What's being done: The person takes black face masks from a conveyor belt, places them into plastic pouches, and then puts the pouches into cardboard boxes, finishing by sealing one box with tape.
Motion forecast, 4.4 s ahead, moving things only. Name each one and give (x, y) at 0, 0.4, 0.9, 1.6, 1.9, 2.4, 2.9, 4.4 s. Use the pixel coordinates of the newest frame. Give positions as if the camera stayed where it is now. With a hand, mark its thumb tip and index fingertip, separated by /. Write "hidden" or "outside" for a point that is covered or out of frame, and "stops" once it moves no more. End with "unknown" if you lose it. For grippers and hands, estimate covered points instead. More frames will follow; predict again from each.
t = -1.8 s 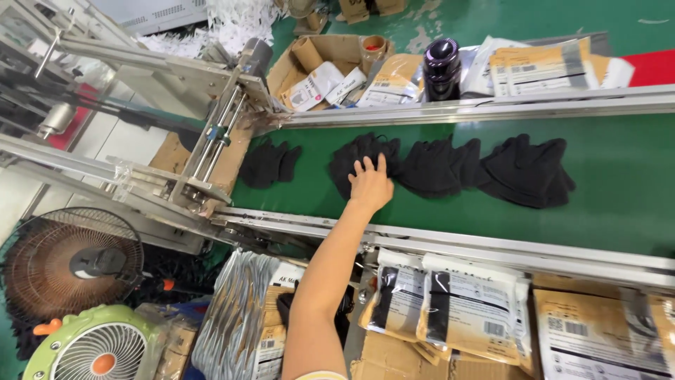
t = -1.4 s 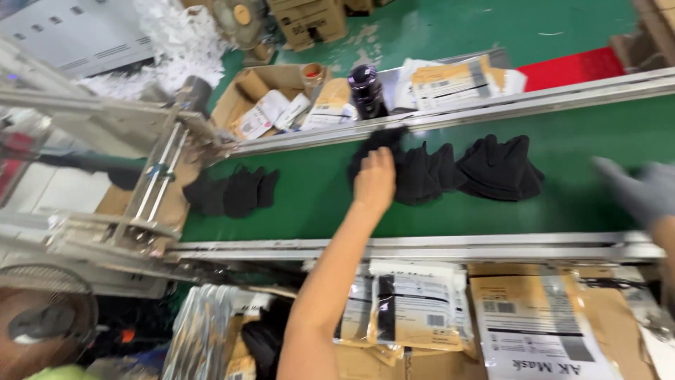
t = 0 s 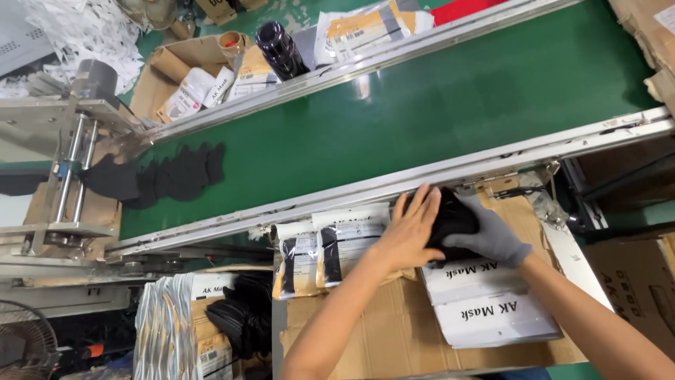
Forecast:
stack of black face masks: (451, 222) (466, 211) (475, 228) (518, 275) (520, 280) (523, 265) hidden hidden
white and orange plastic pouch: (469, 269) (469, 269) (453, 246) (451, 242) (461, 240) (466, 277) (445, 306) (329, 270)
left hand: (444, 261)/(434, 188) (447, 244)/(433, 189) (465, 285)/(473, 259) (482, 272)/(482, 258) (494, 263)/(495, 255) (537, 331)/(525, 291) (458, 292)/(456, 285) (242, 328)/(227, 343)
right hand: (446, 245)/(452, 191) (471, 234)/(461, 197) (492, 253)/(474, 223) (529, 282)/(520, 259) (518, 276)/(513, 260) (527, 330)/(514, 314) (498, 296)/(496, 276) unknown

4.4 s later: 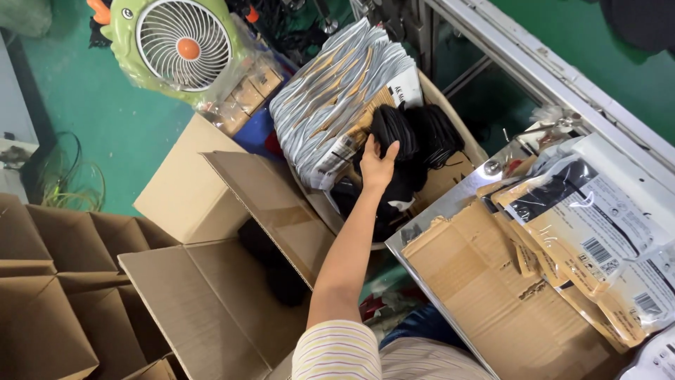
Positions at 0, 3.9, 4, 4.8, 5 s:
left hand: (398, 144)/(369, 136) outside outside outside outside

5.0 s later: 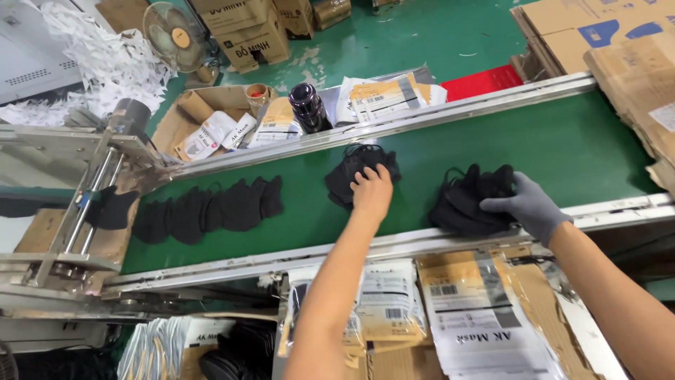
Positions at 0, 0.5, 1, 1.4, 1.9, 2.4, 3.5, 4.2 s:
stack of black face masks: (448, 198) (476, 268) (474, 290) (486, 273) (496, 286) (537, 348) outside hidden
white and orange plastic pouch: (471, 308) (471, 308) (471, 308) (471, 308) (471, 307) (476, 289) outside (468, 368)
left hand: (382, 190)/(378, 167) (477, 285)/(450, 248) (463, 323)/(453, 248) (448, 295)/(452, 252) (482, 342)/(483, 337) (492, 305)/(492, 301) outside (451, 313)/(453, 307)
right hand: (484, 202)/(487, 180) (482, 301)/(506, 241) (466, 311)/(473, 261) (497, 308)/(491, 254) (514, 309)/(496, 271) (537, 343)/(524, 327) outside (496, 356)/(492, 348)

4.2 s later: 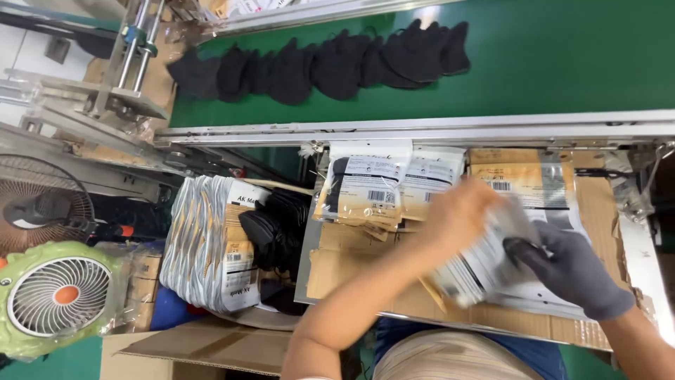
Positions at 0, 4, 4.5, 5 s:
white and orange plastic pouch: (480, 253) (421, 196) stops
stack of black face masks: (369, 61) (369, 61) (464, 53) (490, 38)
left hand: (480, 199)/(484, 193) (281, 110)/(273, 84) (390, 108)/(379, 75) (402, 85)/(400, 78)

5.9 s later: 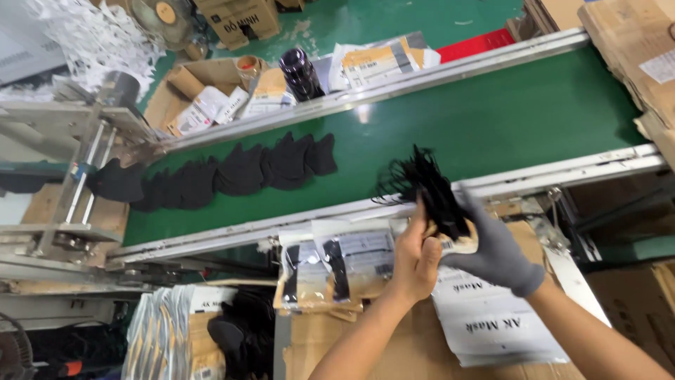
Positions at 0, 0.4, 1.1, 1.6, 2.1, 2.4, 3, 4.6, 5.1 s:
stack of black face masks: (438, 201) (475, 248) (468, 254) (486, 247) (532, 305) (530, 306) (519, 298) hidden hidden
white and orange plastic pouch: (469, 280) (469, 280) (469, 280) (466, 274) (459, 255) (464, 254) (497, 310) (322, 277) (325, 291)
left hand: (444, 237)/(427, 191) (465, 288)/(448, 209) (458, 286)/(462, 214) (466, 307)/(469, 302) (477, 290)/(482, 281) (500, 282)/(502, 273) (537, 359)/(533, 325) (311, 237)/(290, 219) (276, 189)/(272, 168)
right hand: (451, 231)/(459, 182) (472, 281)/(474, 213) (464, 278)/(454, 248) (498, 274)/(481, 241) (541, 307)/(524, 281) (527, 294)/(517, 284) (519, 333)/(508, 321) (436, 276)/(414, 225) unknown

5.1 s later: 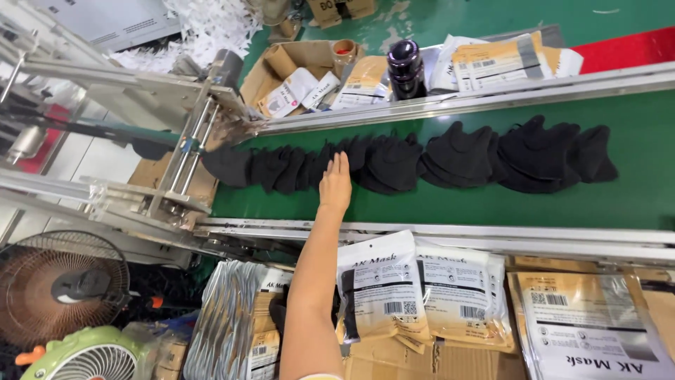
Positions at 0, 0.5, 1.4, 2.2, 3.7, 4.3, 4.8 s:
stack of black face masks: (469, 158) (465, 156) (555, 190) (569, 291) outside outside hidden
white and orange plastic pouch: (585, 327) (585, 327) (585, 327) (585, 327) (592, 319) outside outside
left hand: (347, 176)/(347, 154) (399, 179)/(396, 156) (517, 218)/(526, 164) (575, 344)/(579, 248) (583, 335)/(580, 330) outside/(639, 372) outside

